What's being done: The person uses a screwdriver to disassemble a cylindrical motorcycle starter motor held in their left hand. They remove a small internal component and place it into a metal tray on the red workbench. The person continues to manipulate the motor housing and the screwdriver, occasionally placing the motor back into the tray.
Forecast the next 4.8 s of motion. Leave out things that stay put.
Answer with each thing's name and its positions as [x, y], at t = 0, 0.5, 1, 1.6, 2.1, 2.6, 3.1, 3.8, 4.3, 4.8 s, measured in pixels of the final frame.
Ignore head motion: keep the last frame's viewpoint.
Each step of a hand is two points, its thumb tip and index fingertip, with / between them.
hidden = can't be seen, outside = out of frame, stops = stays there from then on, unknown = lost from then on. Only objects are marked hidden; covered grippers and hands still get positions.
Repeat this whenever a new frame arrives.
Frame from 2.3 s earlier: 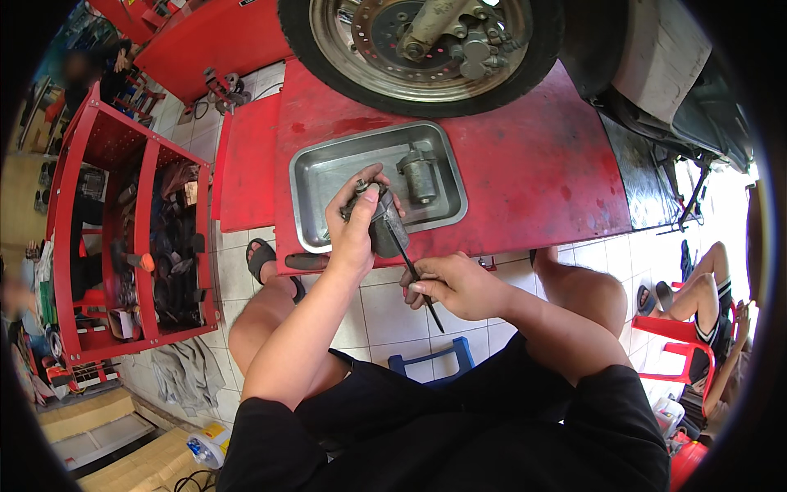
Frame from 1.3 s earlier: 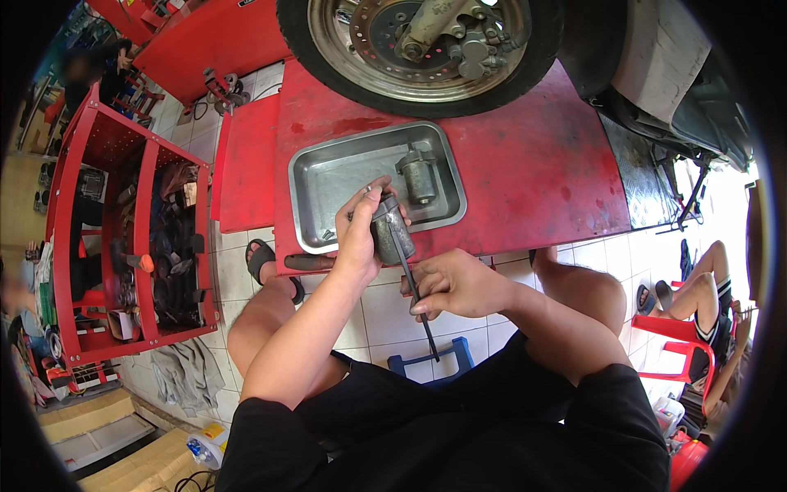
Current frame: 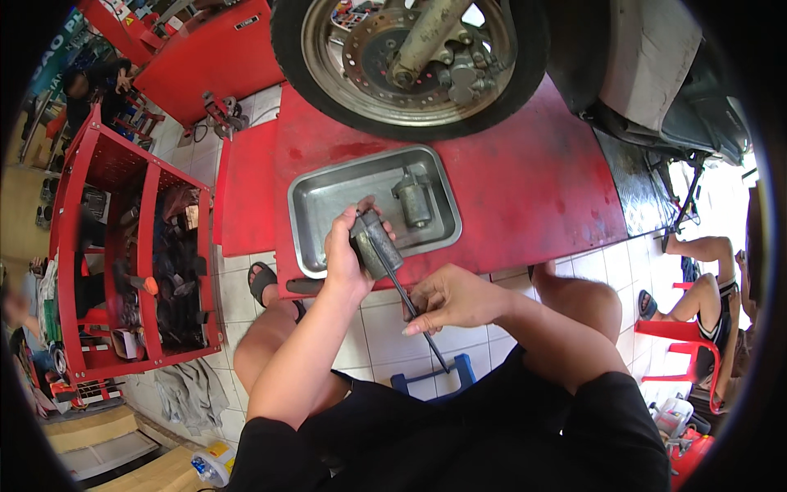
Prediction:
cylindrical starter motor housing: [375, 248] [374, 248] [375, 251] [372, 249] [369, 247] [378, 251] [393, 280] [317, 222] [244, 223] [248, 219]
long black screwdriver: [409, 305] [411, 300] [409, 308] [410, 302] [413, 300] [416, 257] [399, 242] [448, 222] [382, 226] [342, 224]
round metal motor end cap: [364, 221] [361, 222] [362, 225] [359, 224] [355, 222] [364, 224] [336, 214] [296, 200] [218, 217] [221, 216]
left hand: [349, 208]/[373, 200] [347, 209]/[371, 204] [347, 210]/[372, 205] [345, 209]/[369, 204] [337, 207]/[363, 204] [349, 211]/[373, 206] [383, 234]/[402, 225] [282, 195]/[308, 188] [201, 211]/[224, 198] [204, 209]/[226, 197]
right hand: [411, 335]/[413, 323] [409, 324]/[406, 313] [419, 333]/[404, 322] [417, 333]/[410, 316] [416, 325]/[408, 308] [421, 281]/[415, 278] [405, 266]/[416, 252] [430, 245]/[438, 241] [389, 253]/[399, 244] [338, 244]/[356, 236]

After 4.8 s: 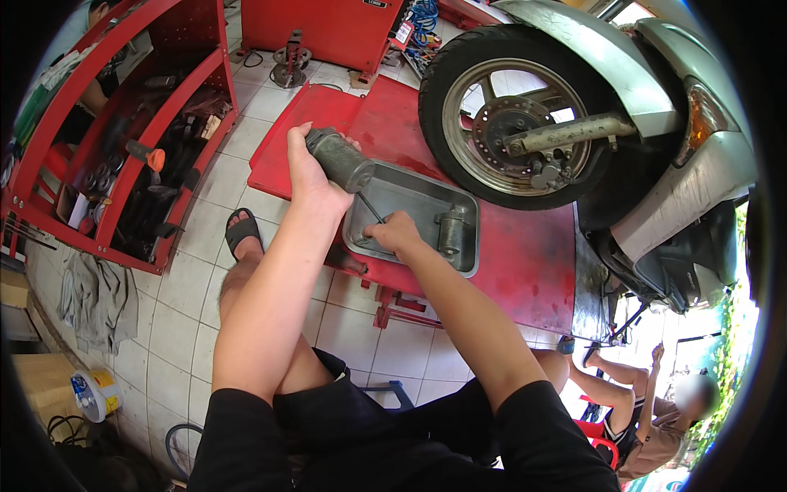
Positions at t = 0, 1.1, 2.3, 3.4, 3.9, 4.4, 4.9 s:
cylindrical starter motor housing: [342, 161] [348, 160] [348, 161] hidden [350, 162] [342, 162] [314, 166]
right hand: [368, 232]/[380, 233] [367, 237]/[361, 228] [377, 239]/[371, 233] [375, 236]/[369, 225] [371, 238]/[367, 225] [397, 241]/[397, 230] [432, 307]/[437, 300]

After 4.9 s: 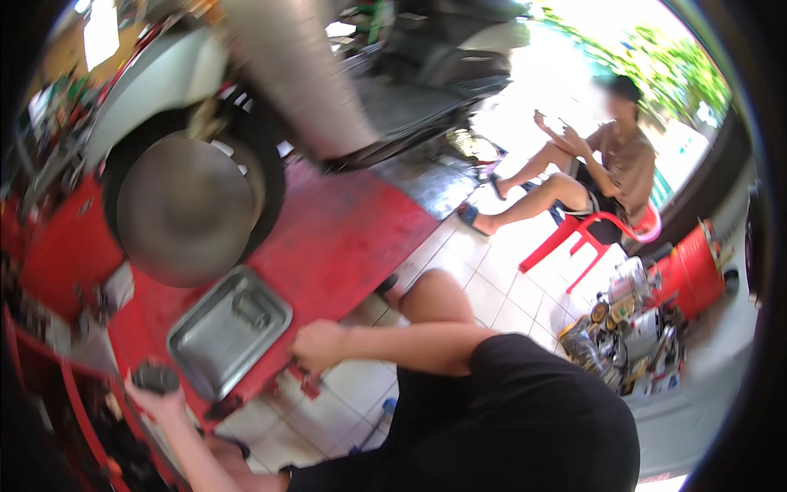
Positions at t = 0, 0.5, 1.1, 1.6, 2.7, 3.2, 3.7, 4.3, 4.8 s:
cylindrical starter motor housing: [156, 378] [190, 368] [198, 364] [200, 366] [222, 365] [262, 357] [264, 357] [288, 357] [284, 342]
long black screwdriver: hidden hidden hidden hidden [300, 333] [281, 345] [280, 337] [305, 333] [304, 318]
round metal motor end cap: hidden hidden hidden hidden [202, 354] [240, 337] [236, 345] [223, 345] [251, 350]
left hand: [132, 365]/[143, 358] [162, 356]/[176, 348] [168, 353]/[179, 347] [173, 352]/[186, 340] [187, 348]/[206, 338] [234, 334]/[241, 321] [248, 334]/[240, 323] [240, 341]/[213, 328] [267, 356]/[235, 333]
right hand: [308, 365]/[309, 355] [316, 372]/[313, 364] [316, 376]/[314, 368] [320, 378]/[316, 370] [302, 347]/[322, 336] [278, 378]/[289, 368] [274, 373]/[289, 362] [297, 367]/[304, 363] [293, 353]/[294, 346]

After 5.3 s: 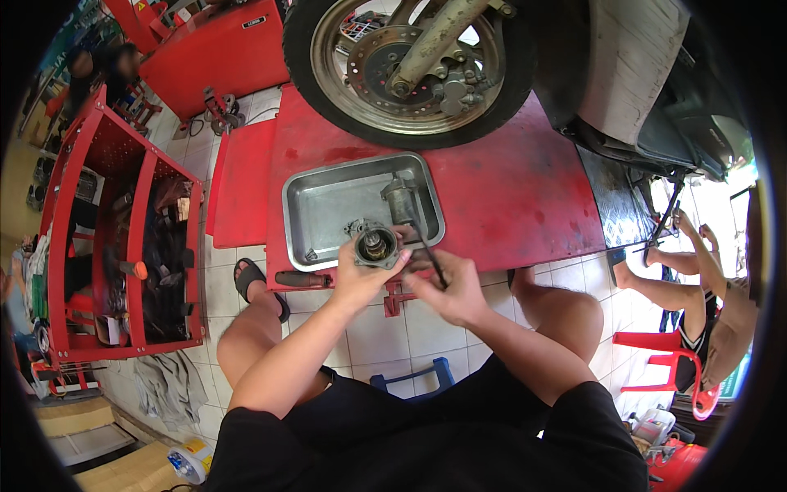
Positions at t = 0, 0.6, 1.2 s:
cylindrical starter motor housing: [376, 250] [403, 266] [408, 284]
long black screwdriver: [432, 257] [397, 264] [413, 296]
left hand: [406, 252]/[399, 239] [409, 280]/[402, 256] [411, 302]/[409, 270]
right hand: [410, 277]/[415, 261] [400, 273]/[424, 266] [412, 296]/[431, 286]

